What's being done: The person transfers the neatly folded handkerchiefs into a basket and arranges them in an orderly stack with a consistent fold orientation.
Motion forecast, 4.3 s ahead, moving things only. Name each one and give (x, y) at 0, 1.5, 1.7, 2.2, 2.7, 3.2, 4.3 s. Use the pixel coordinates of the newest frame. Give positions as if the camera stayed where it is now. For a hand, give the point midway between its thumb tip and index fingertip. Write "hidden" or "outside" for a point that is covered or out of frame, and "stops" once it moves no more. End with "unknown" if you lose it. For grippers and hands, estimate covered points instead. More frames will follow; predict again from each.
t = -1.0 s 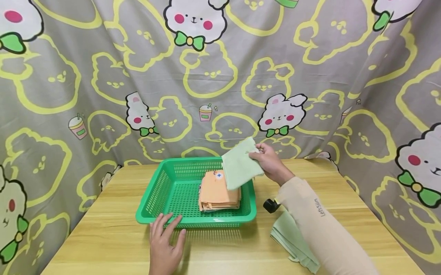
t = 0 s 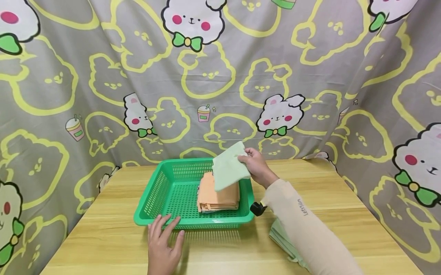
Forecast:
folded light green handkerchief: (230, 166) (214, 175) (218, 179) (219, 181) (220, 184) (220, 187) (224, 189)
right hand: (239, 156) (224, 165) (225, 168) (227, 170) (229, 171) (230, 173) (223, 173)

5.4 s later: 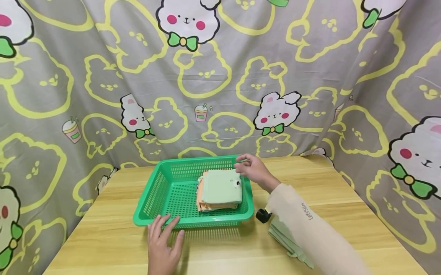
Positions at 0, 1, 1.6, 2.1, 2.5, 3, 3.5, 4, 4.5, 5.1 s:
folded light green handkerchief: (288, 241) (288, 241) (288, 241) (297, 228) (295, 217) (290, 208) (288, 196) (288, 189) (289, 184) (287, 179)
right hand: (236, 163) (289, 187) (298, 211) (301, 213) (299, 203) (296, 197) (296, 185) (298, 177) (297, 171) (296, 168)

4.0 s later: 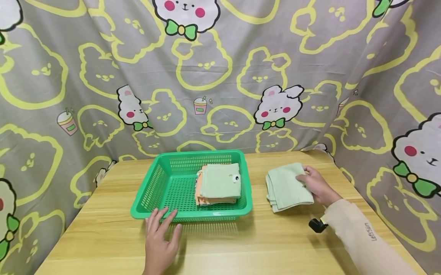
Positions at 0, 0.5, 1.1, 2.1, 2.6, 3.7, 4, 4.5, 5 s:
folded light green handkerchief: (289, 187) (290, 183) (288, 178) (279, 165) (274, 161) (263, 156) (259, 155) (253, 156) (248, 158)
right hand: (298, 173) (298, 168) (296, 164) (288, 150) (283, 144) (271, 140) (268, 139) (263, 140) (258, 143)

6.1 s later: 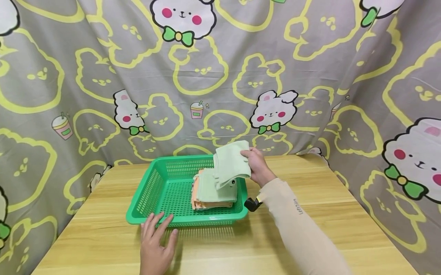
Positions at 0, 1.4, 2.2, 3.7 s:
folded light green handkerchief: (232, 163) (215, 172) (215, 178) hidden
right hand: (242, 150) (223, 158) (223, 165) unknown

